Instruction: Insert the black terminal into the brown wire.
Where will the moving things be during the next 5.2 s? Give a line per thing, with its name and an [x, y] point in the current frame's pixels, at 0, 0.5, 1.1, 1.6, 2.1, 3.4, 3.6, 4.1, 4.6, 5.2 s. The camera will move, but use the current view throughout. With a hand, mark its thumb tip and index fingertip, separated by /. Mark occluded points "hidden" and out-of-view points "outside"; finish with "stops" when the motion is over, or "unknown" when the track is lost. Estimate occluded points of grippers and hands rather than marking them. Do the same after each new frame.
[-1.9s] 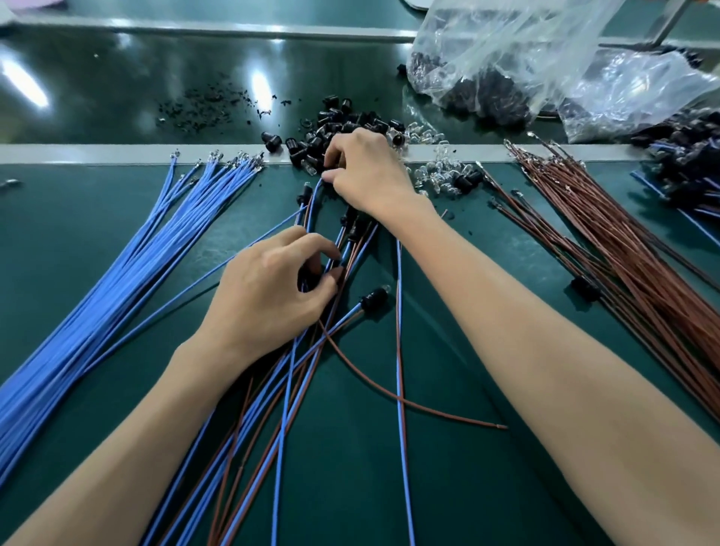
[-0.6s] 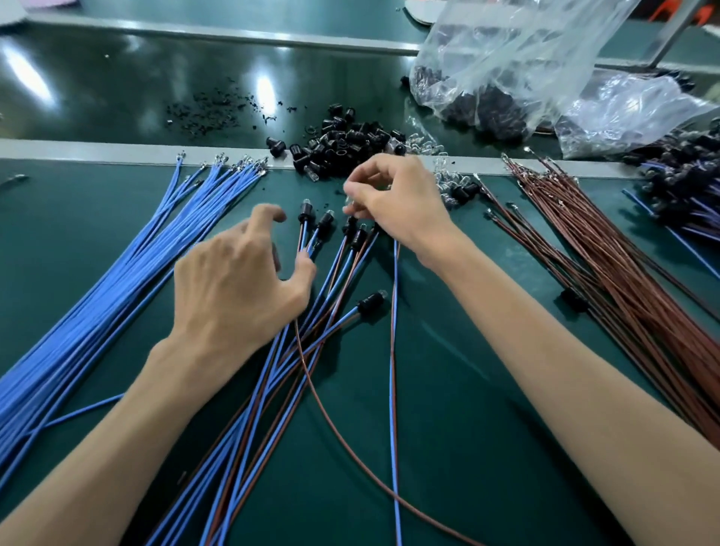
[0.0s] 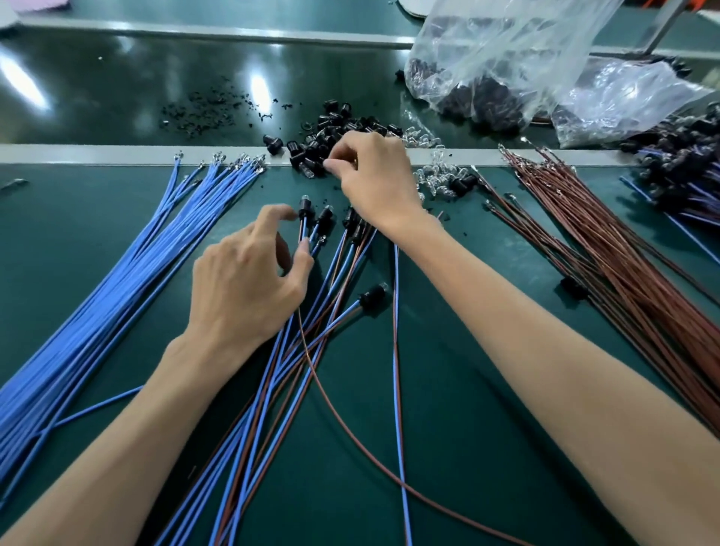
black plastic terminal socket: hidden [294, 230] [301, 236] [233, 211] [114, 212] [348, 270] [336, 255] [344, 254] [339, 266] [350, 260]
brown wire: hidden hidden [548, 238] [412, 260] [361, 201] [478, 205] [482, 196] [483, 206] [476, 231] [446, 208]
left hand: [313, 235]/[294, 206] [308, 230]/[288, 253] [332, 238]/[316, 262] [281, 216]/[261, 218] [159, 211]/[155, 214] [364, 278]/[357, 258] [356, 261]/[350, 246] [362, 273]/[359, 246] [367, 276]/[362, 254] [375, 267]/[372, 262]
right hand: [331, 161]/[334, 164] [453, 195]/[460, 175] [496, 170]/[487, 163] [376, 251]/[367, 239] [433, 219]/[457, 246] [384, 229]/[382, 229] [400, 211]/[398, 218] [378, 232]/[380, 235] [351, 262]/[351, 253] [422, 191]/[418, 210]

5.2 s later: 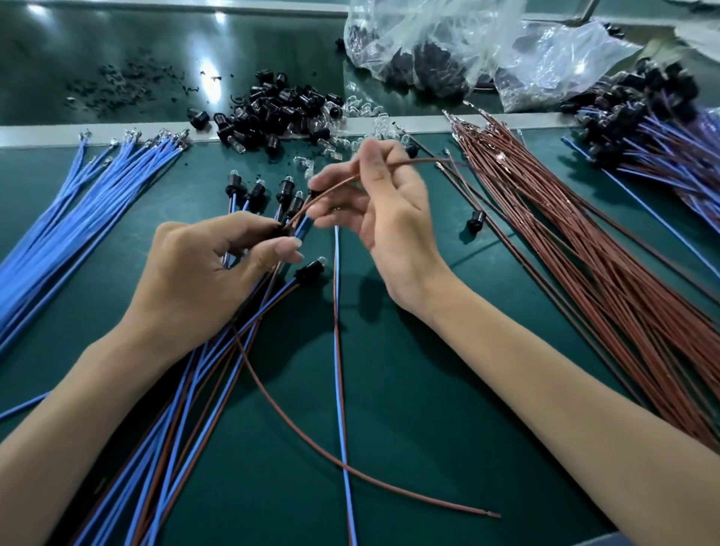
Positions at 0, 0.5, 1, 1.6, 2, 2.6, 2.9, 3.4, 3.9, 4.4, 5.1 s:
black plastic terminal socket: [278, 233] hidden hidden hidden hidden hidden [229, 209] [315, 273] [268, 226] [283, 228] [297, 236]
brown wire: [377, 169] [347, 163] [312, 207] [277, 264] [270, 278] [259, 299] [220, 272] [297, 304] [262, 267] [271, 279] [266, 301]
blue wire: hidden hidden hidden hidden hidden [102, 163] [360, 233] [361, 211] [366, 141] [380, 140] [416, 107]
left hand: [306, 238]/[305, 235] [306, 230]/[312, 255] [308, 227]/[317, 255] [304, 218]/[304, 252] unknown
right hand: [352, 152]/[348, 173] [314, 179]/[318, 186] [324, 164]/[305, 193] [306, 149]/[326, 192] [127, 266]/[102, 244] [138, 162]/[116, 170] [353, 196]/[371, 207] [408, 122]/[440, 139] [346, 169]/[341, 194] [338, 173]/[347, 176] [356, 149]/[368, 148]

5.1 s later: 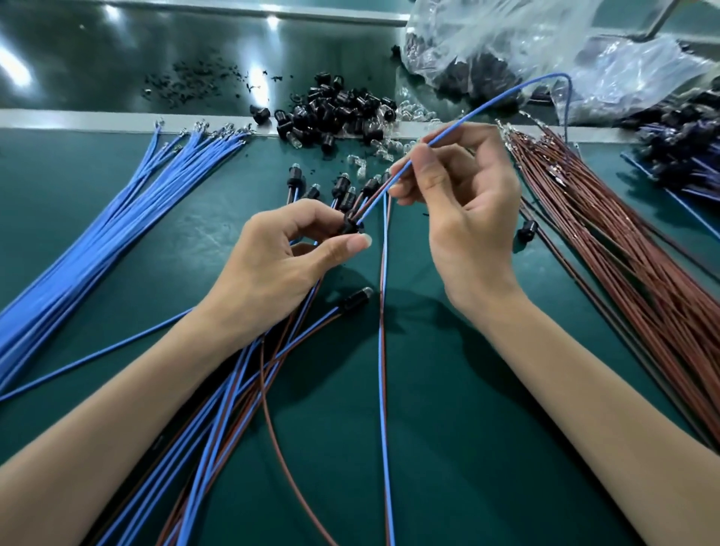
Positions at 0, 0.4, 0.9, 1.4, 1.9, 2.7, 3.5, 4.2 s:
brown wire: [315, 287] [311, 295] [310, 297] [310, 299] [310, 301] [307, 307] [300, 318] [300, 324]
blue wire: [484, 108] [477, 111] [440, 133] [438, 153] [464, 156] [389, 209] [360, 239] [332, 282]
left hand: [368, 238]/[357, 237] [372, 239]/[360, 239] [367, 230]/[368, 241] [366, 227]/[371, 244] [368, 224]/[375, 257] stops
right hand: [416, 147]/[430, 146] [403, 158]/[416, 156] [360, 196]/[373, 197] [365, 194]/[353, 207] [390, 165]/[383, 202] [413, 147]/[398, 185] [424, 151]/[395, 176] [409, 163]/[367, 193]

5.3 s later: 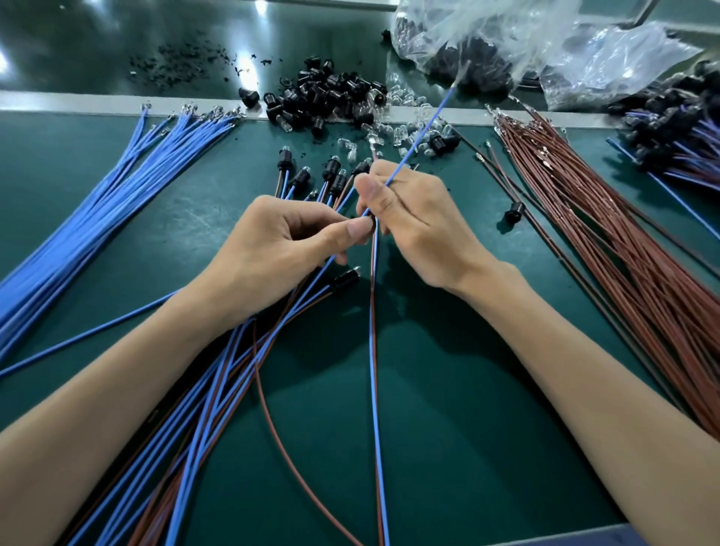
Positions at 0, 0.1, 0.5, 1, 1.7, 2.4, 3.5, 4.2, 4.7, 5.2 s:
brown wire: [287, 306] [275, 333] [274, 334] [271, 334] [268, 333] [247, 347] [243, 350] stops
blue wire: [315, 279] [297, 290] [293, 296] [289, 298] [271, 313] [235, 347] [227, 350] stops
left hand: [370, 221]/[368, 244] [367, 215]/[370, 238] [366, 217]/[363, 238] [364, 214]/[359, 236] [355, 207]/[359, 212] [349, 201]/[347, 221] [341, 195]/[336, 223] [344, 209]/[335, 223] stops
right hand: [363, 173]/[370, 225] [379, 160]/[378, 207] [351, 194]/[365, 194] [362, 181]/[372, 181] [367, 177]/[370, 165] [366, 152]/[359, 161] [363, 189]/[350, 193] [357, 202]/[353, 189] [352, 212]/[353, 196] [353, 213]/[348, 201]

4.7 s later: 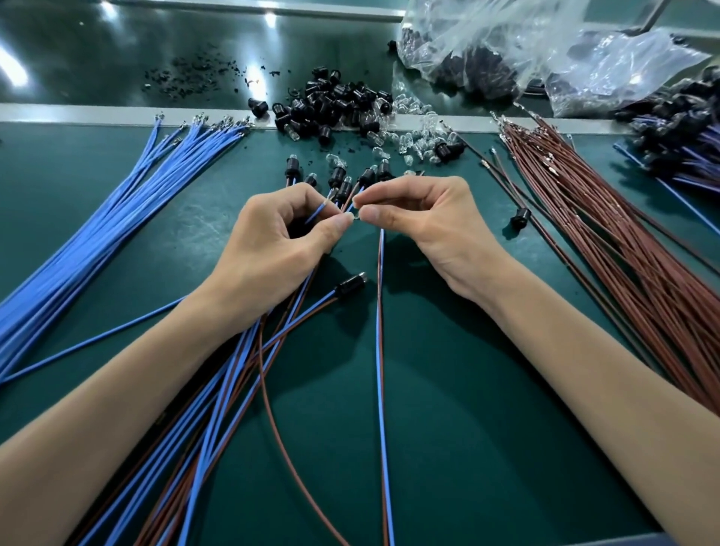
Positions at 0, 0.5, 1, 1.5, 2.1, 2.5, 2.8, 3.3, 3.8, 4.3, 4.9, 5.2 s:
black plastic terminal socket: [298, 227] [297, 228] [295, 228] [292, 224] hidden hidden hidden hidden [302, 248] [294, 255] stops
left hand: [352, 215]/[342, 230] [351, 213]/[344, 228] [350, 215]/[342, 233] [347, 208]/[337, 225] [325, 178]/[330, 174] [324, 182]/[334, 167] [333, 194]/[345, 200] [340, 197]/[351, 217] [342, 203]/[347, 227] [340, 207]/[344, 227] [349, 219]/[347, 238] [348, 227]/[341, 246]
right hand: [358, 218]/[359, 202] [358, 219]/[353, 207] [355, 216]/[346, 197] [347, 213]/[342, 192] [352, 210]/[354, 179] [353, 207]/[359, 177] [352, 206]/[357, 175] [348, 213]/[350, 187] [346, 214]/[349, 199] [347, 211]/[353, 198] [346, 227]/[349, 206] [348, 225]/[345, 211]

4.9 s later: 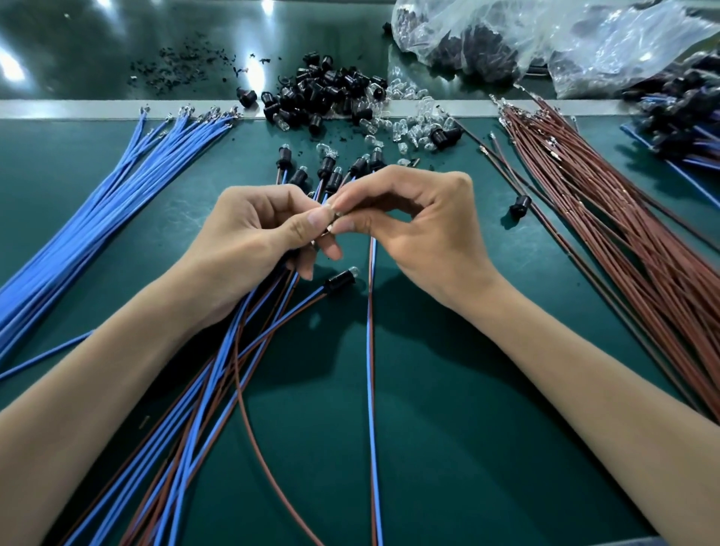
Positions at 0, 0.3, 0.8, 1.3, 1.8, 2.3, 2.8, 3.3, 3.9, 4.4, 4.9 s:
black plastic terminal socket: [282, 253] [284, 254] [287, 255] [306, 222] [325, 188] [324, 189] [333, 183] [333, 200] [347, 205] [351, 216] [364, 208]
brown wire: [225, 360] [226, 355] [228, 352] [231, 348] [231, 330] [229, 334] [226, 336] [223, 345] stops
blue wire: [216, 360] [217, 355] [220, 357] [221, 354] [224, 341] [219, 345] [216, 347] [213, 357] [214, 355] [215, 356] [213, 361]
small clear bulb: [335, 215] [343, 203] [356, 182] [368, 162] [371, 158] [356, 170] [354, 167] hidden hidden hidden hidden
left hand: [335, 211]/[335, 232] [334, 220]/[329, 240] [335, 201]/[345, 193] [341, 202]/[328, 223] [321, 184]/[318, 231] [311, 174]/[320, 222] [327, 178]/[324, 212] [321, 176]/[335, 237] [330, 197]/[325, 245] [331, 204]/[313, 255] [328, 203]/[303, 253]
right hand: [334, 220]/[335, 198] [337, 218]/[332, 203] [343, 203]/[332, 179] [368, 169]/[367, 127] [377, 164]/[377, 119] [359, 182]/[360, 137] [356, 181]/[358, 144] [349, 193]/[347, 148] [324, 214]/[323, 192] [323, 223]/[333, 211] [337, 218]/[346, 212]

